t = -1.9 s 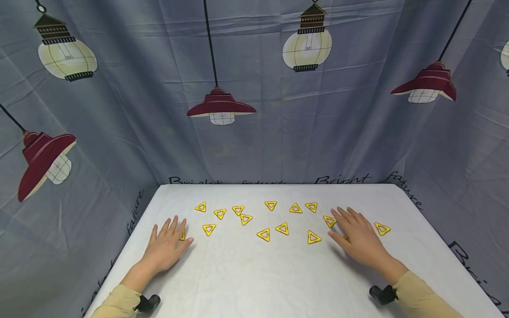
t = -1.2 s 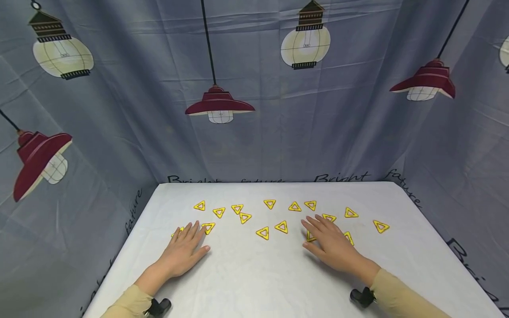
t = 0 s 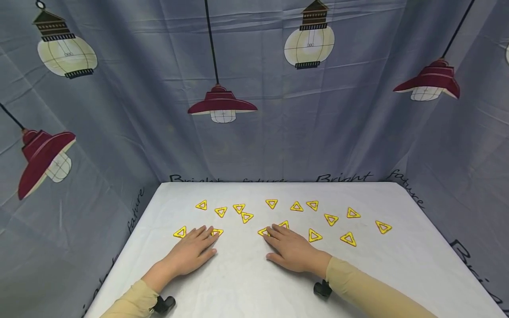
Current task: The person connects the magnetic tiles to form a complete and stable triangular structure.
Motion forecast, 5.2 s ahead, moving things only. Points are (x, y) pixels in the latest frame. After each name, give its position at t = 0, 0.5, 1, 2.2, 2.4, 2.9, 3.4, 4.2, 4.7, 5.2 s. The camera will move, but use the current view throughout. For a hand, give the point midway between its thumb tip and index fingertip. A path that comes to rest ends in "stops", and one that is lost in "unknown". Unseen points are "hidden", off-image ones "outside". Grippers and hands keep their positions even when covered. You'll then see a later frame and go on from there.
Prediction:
yellow and red triangular magnetic tile: (216, 233) (235, 255) (250, 266) (256, 259) (256, 260) (256, 260) hidden hidden (256, 260) (256, 260)
yellow and red triangular magnetic tile: (265, 232) (266, 235) (272, 240) (283, 252) (287, 257) (291, 263) (291, 262) (290, 262) (290, 259) (291, 253)
left hand: (221, 243) (237, 262) (254, 267) (263, 261) stops
right hand: (270, 247) (273, 249) (279, 253) (292, 261) (297, 265) (300, 266) (297, 262) (293, 264) (294, 260) (292, 257)

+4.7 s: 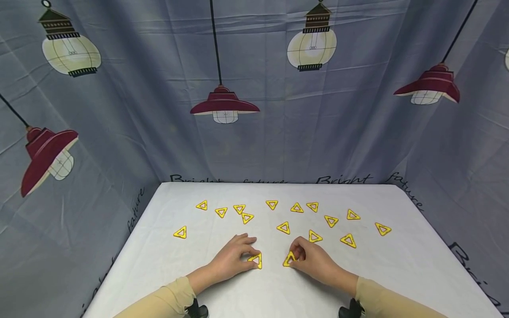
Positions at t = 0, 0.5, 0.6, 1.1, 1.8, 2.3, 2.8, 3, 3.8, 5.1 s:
yellow and red triangular magnetic tile: (290, 260) (291, 254) (290, 254) (288, 257) (280, 256) (270, 257) stops
right hand: (295, 260) (293, 258) (291, 259) (289, 261) (281, 259) (273, 259) stops

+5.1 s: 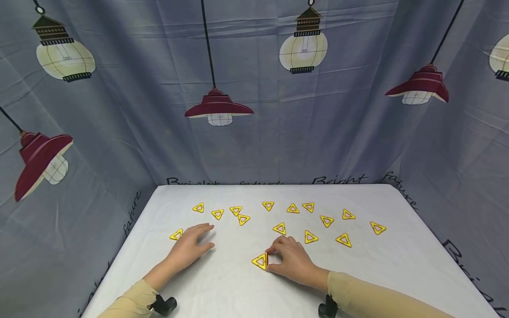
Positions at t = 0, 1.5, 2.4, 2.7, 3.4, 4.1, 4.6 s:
yellow and red triangular magnetic tile: (177, 235) (179, 234) (195, 238) (204, 240) (227, 246) (234, 249) (234, 248)
left hand: (217, 236) (183, 238) (200, 241) (209, 242) (232, 249) (236, 250) (237, 251)

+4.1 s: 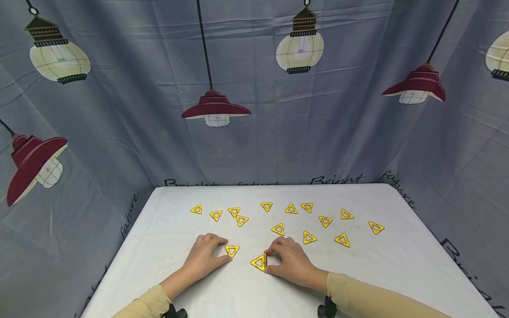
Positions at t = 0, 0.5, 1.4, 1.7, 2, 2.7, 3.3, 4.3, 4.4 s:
yellow and red triangular magnetic tile: (232, 251) (232, 250) (236, 247) (239, 248) (239, 248) (238, 247) (240, 246) (253, 250) (253, 250)
left hand: (234, 252) (235, 253) (239, 250) (241, 251) (242, 248) (243, 250) (246, 250) (256, 254) (257, 254)
right hand: (269, 264) (270, 264) (269, 264) (269, 264) (269, 264) (269, 264) (268, 258) (264, 254) (264, 255)

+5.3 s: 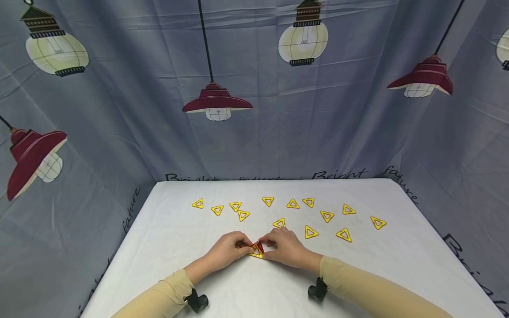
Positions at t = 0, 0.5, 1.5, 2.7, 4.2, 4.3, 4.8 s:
yellow and red triangular magnetic tile: (198, 203) (198, 203) (198, 203) (198, 203) (200, 219) (203, 222) (219, 232)
left hand: (258, 251) (255, 253) (257, 248) (217, 214) (208, 227) (211, 230) (227, 241)

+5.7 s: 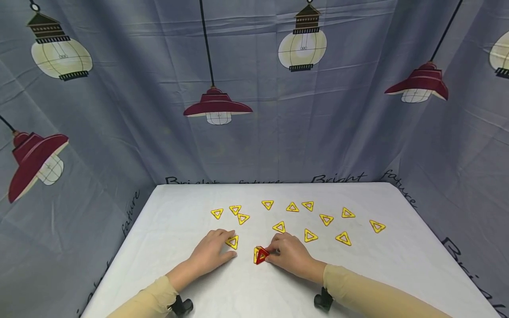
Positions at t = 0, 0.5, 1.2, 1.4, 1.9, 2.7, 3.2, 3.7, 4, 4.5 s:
yellow and red triangular magnetic tile: (233, 242) (233, 242) (233, 243) (234, 243) (236, 244) (238, 245) (243, 248) (255, 253) stops
left hand: (239, 244) (241, 244) (242, 244) (242, 245) (243, 247) (246, 249) (251, 252) (260, 257) (262, 256) (263, 254)

